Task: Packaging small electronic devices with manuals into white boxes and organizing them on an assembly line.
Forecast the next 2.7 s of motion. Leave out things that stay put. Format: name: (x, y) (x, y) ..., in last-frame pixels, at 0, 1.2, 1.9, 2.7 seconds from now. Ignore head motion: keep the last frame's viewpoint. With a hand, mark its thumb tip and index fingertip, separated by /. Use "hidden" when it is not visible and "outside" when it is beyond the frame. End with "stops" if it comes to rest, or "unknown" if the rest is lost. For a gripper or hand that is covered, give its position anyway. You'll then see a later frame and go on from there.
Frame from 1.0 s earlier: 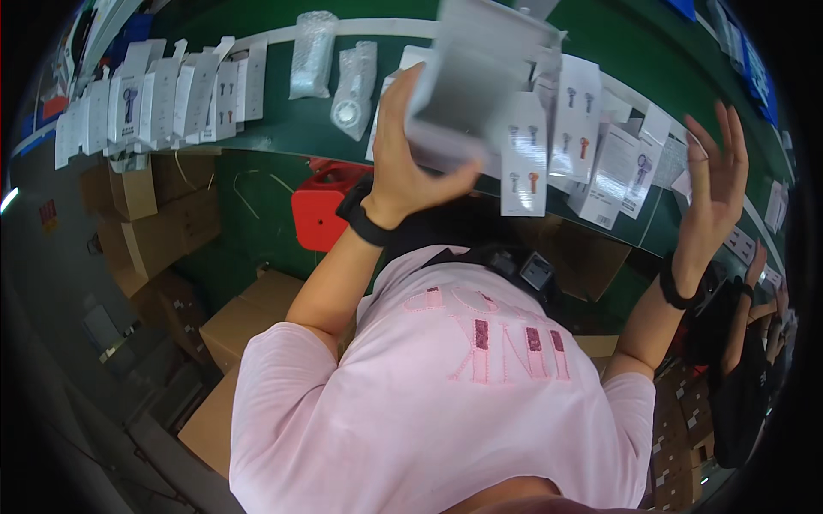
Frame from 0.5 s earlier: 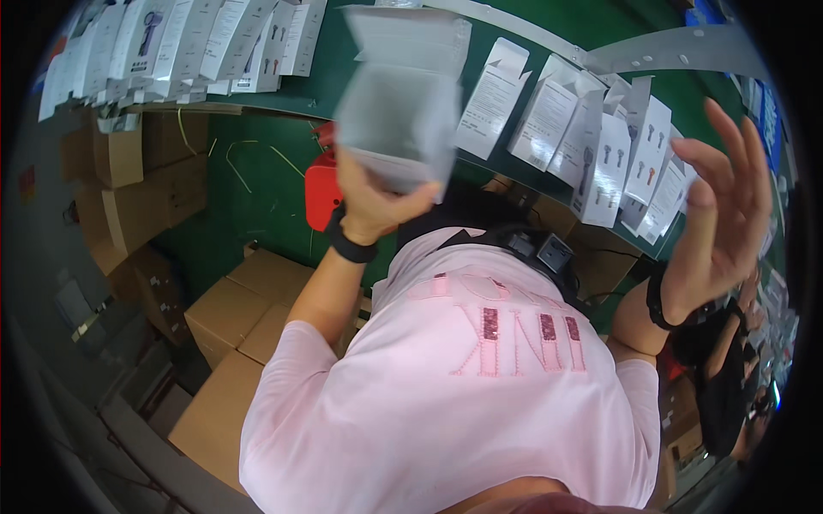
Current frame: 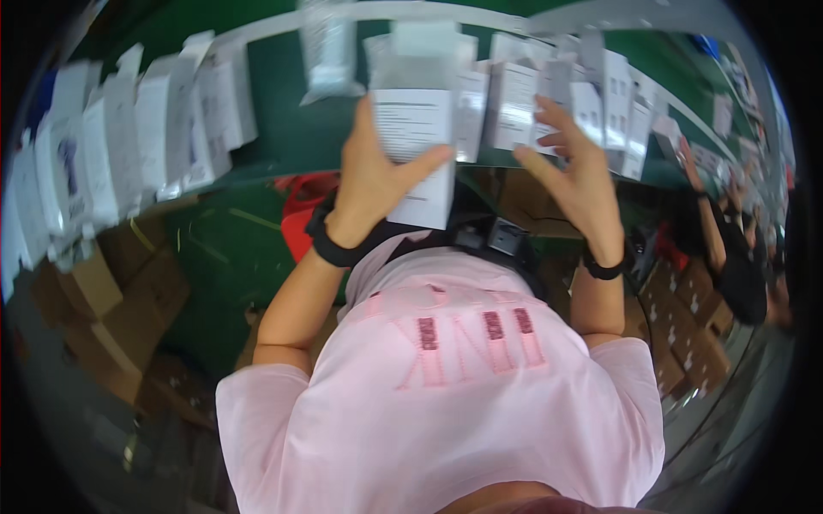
open white product box: (415, 135) (597, 152) (633, 174) (610, 110)
white box with fan pictures: (617, 100) (617, 100) (559, 86) (567, 97)
left hand: (438, 152)/(381, 91) (603, 181)/(575, 110) (605, 182)/(590, 107) (611, 171)/(598, 117)
right hand: (530, 153)/(545, 104) (588, 188)/(624, 156) (617, 168)/(667, 157) (621, 139)/(654, 138)

